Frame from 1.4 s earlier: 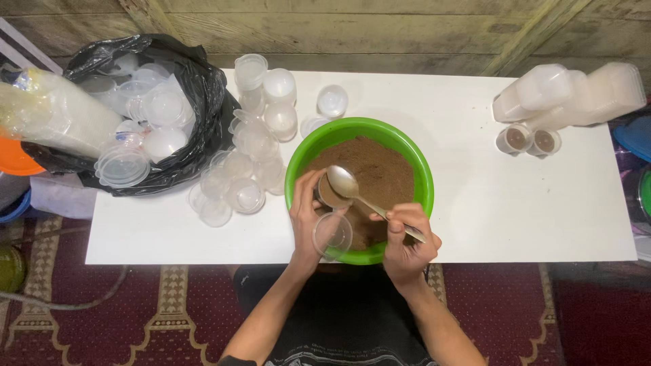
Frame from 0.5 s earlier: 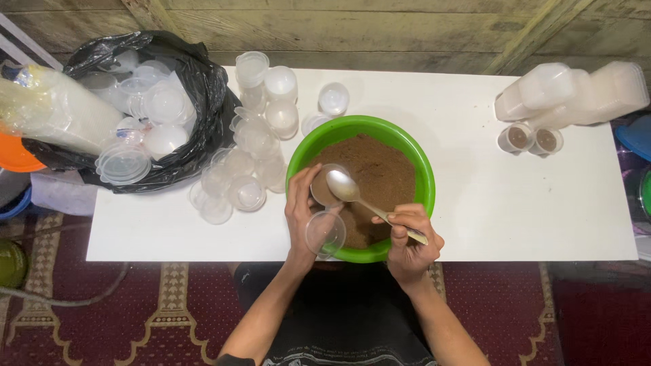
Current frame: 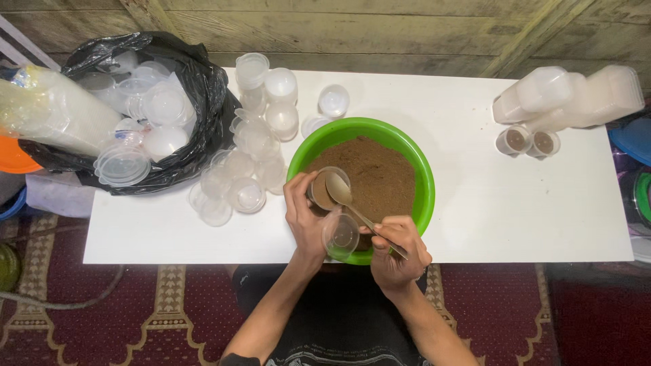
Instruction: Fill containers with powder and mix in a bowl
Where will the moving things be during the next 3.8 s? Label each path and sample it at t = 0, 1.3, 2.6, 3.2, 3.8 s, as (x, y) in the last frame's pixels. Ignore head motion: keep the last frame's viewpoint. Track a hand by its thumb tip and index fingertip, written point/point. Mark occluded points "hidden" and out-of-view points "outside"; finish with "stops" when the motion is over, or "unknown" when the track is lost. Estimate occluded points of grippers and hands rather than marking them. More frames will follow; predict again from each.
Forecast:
metal spoon: (362, 217) (427, 175) (366, 192) stops
small clear lidded cup of powder: (329, 190) (318, 190) (324, 203) stops
left hand: (340, 198)/(314, 173) (303, 200)/(304, 192) (306, 175)/(340, 181) (309, 178)/(337, 180) (306, 174)/(335, 176)
right hand: (375, 237)/(375, 229) (482, 179)/(464, 179) (393, 180)/(383, 184) (394, 175)/(386, 180) (398, 177)/(388, 180)

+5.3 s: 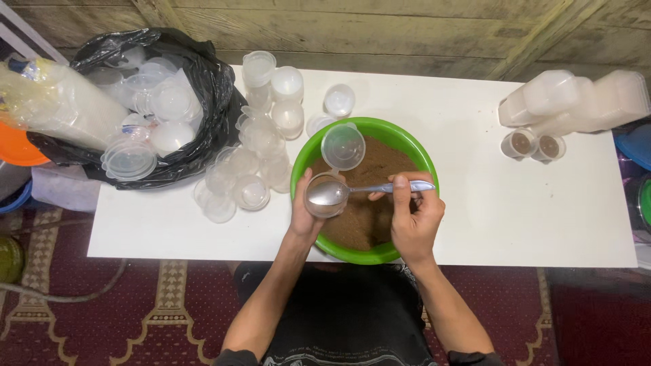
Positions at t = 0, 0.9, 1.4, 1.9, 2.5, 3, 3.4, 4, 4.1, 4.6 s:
metal spoon: (370, 188) (369, 189) (372, 190) (374, 192) (376, 195) (376, 195) (375, 202) (384, 194) (381, 194) (371, 188)
small clear lidded cup of powder: (327, 195) (325, 190) (327, 184) stops
left hand: (307, 172)/(340, 177) (302, 170)/(334, 167) (303, 168)/(337, 165) (302, 169)/(340, 168) (301, 169)/(339, 170) (301, 167)/(337, 166) stops
right hand: (401, 179)/(390, 183) (400, 179)/(392, 185) (401, 184)/(392, 192) (404, 187)/(397, 195) (404, 192)/(396, 200) (404, 194)/(398, 204) (392, 226)/(387, 215) (414, 197)/(415, 191) (407, 194)/(412, 187) (398, 183)/(401, 179)

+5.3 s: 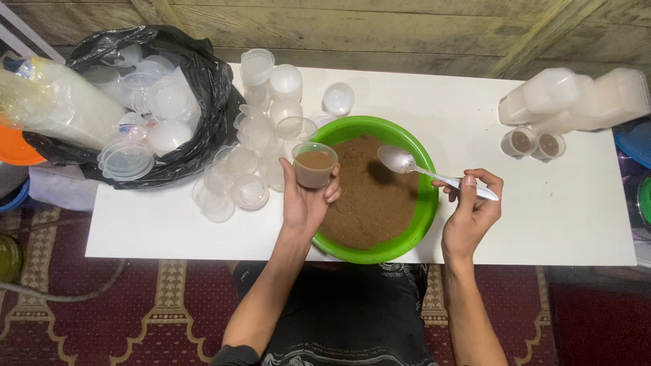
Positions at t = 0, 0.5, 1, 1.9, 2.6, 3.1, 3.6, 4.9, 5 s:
metal spoon: (435, 176) (431, 191) (420, 189) hidden (429, 186) stops
small clear lidded cup of powder: (314, 166) (319, 177) (327, 185) (336, 184) (339, 196) (348, 207) (372, 209) (363, 204) (362, 208)
left hand: (281, 160)/(326, 149) (296, 169)/(334, 162) (302, 174)/(340, 171) (303, 170)/(352, 163) (309, 180)/(348, 175) (324, 269)/(347, 196) (330, 253)/(372, 201) (313, 264)/(360, 212) (314, 272)/(355, 217)
right hand: (470, 176)/(468, 175) (462, 180)/(448, 188) (417, 180)/(418, 179) (370, 225)/(386, 143) (337, 228)/(342, 196) (343, 232)/(354, 201) (391, 250)/(387, 188) (402, 254)/(374, 205) (403, 255)/(378, 196)

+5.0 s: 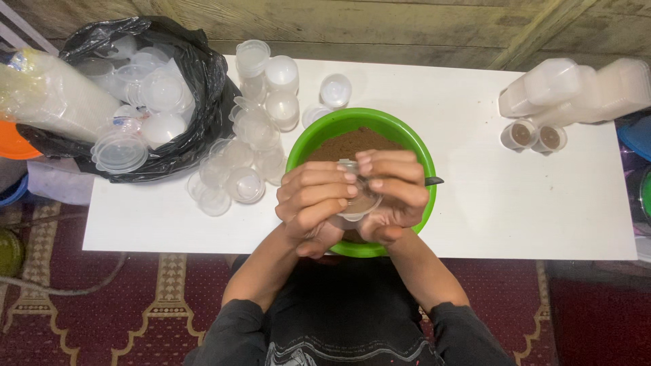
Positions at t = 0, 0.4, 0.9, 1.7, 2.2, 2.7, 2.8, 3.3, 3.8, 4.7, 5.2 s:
small clear lidded cup of powder: (355, 197) (339, 178) (336, 166) (363, 173) (370, 186) (488, 156) (514, 151) (507, 145) (495, 147) (506, 124) (510, 127)
left hand: (306, 262)/(348, 207) (327, 221)/(337, 179) (321, 154)/(345, 138) (354, 177)/(325, 150) (365, 179)/(344, 143) (487, 180)/(464, 139) (517, 184)/(477, 138) (510, 152)/(498, 128) (495, 152)/(483, 133) (509, 127)/(501, 126) (508, 138)/(508, 126)
right hand: (396, 245)/(372, 186) (349, 207)/(361, 152) (360, 171)/(360, 151) (365, 170)/(377, 135) (370, 185)/(375, 144) (483, 162)/(499, 134) (518, 153)/(531, 127) (506, 146)/(508, 139) (515, 142)/(518, 136) (532, 142)/(535, 127) (531, 148)/(538, 134)

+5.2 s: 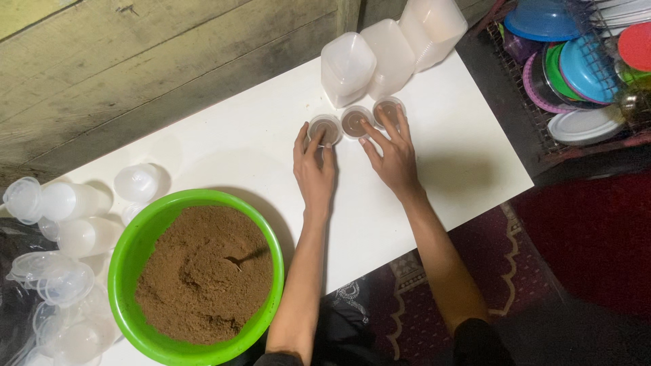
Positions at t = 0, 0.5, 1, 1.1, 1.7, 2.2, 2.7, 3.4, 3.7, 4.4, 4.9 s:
small clear lidded cup of powder: (324, 132) (325, 135) (324, 138) (323, 137) (315, 133) (266, 137) (245, 122) (243, 116) stops
small clear lidded cup of powder: (356, 122) (356, 122) (356, 122) (356, 122) (352, 125) (298, 132) (275, 108) (273, 102) stops
small clear lidded cup of powder: (388, 112) (388, 112) (388, 112) (388, 112) (384, 115) (329, 120) (306, 93) (303, 89) stops
left hand: (327, 145)/(323, 131) (341, 149)/(318, 137) (339, 157)/(338, 123) (328, 173)/(330, 143) (320, 185)/(323, 144) (283, 187)/(276, 148) (265, 167)/(256, 130) (256, 160)/(252, 126) unknown
right hand: (361, 139)/(361, 121) (360, 141)/(360, 123) (363, 150)/(360, 122) (361, 151)/(356, 123) (357, 152)/(351, 125) (309, 161)/(297, 133) (296, 135)/(275, 108) (303, 132)/(280, 103) (299, 132)/(277, 103) stops

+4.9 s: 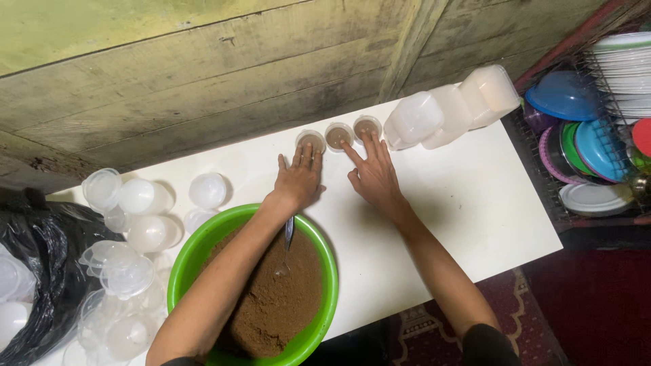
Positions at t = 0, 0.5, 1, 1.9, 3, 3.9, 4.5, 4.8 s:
small clear lidded cup of powder: (310, 144) (311, 143) (310, 144) (310, 145) (274, 196) stops
small clear lidded cup of powder: (339, 136) (339, 136) (338, 137) (338, 138) (298, 182) stops
small clear lidded cup of powder: (367, 129) (368, 128) (367, 130) (367, 132) (315, 187) stops
left hand: (323, 188)/(318, 154) (321, 187)/(315, 155) (320, 189)/(315, 155) (319, 188)/(315, 154) (128, 280)/(112, 250) outside/(72, 353) (133, 357)/(98, 337) (128, 363)/(80, 341)
right hand: (356, 169)/(341, 142) (358, 169)/(342, 142) (357, 168)/(341, 141) (358, 171)/(341, 141) (238, 237)/(220, 213) (126, 337)/(127, 326) (139, 317)/(139, 309) (134, 313)/(134, 310)

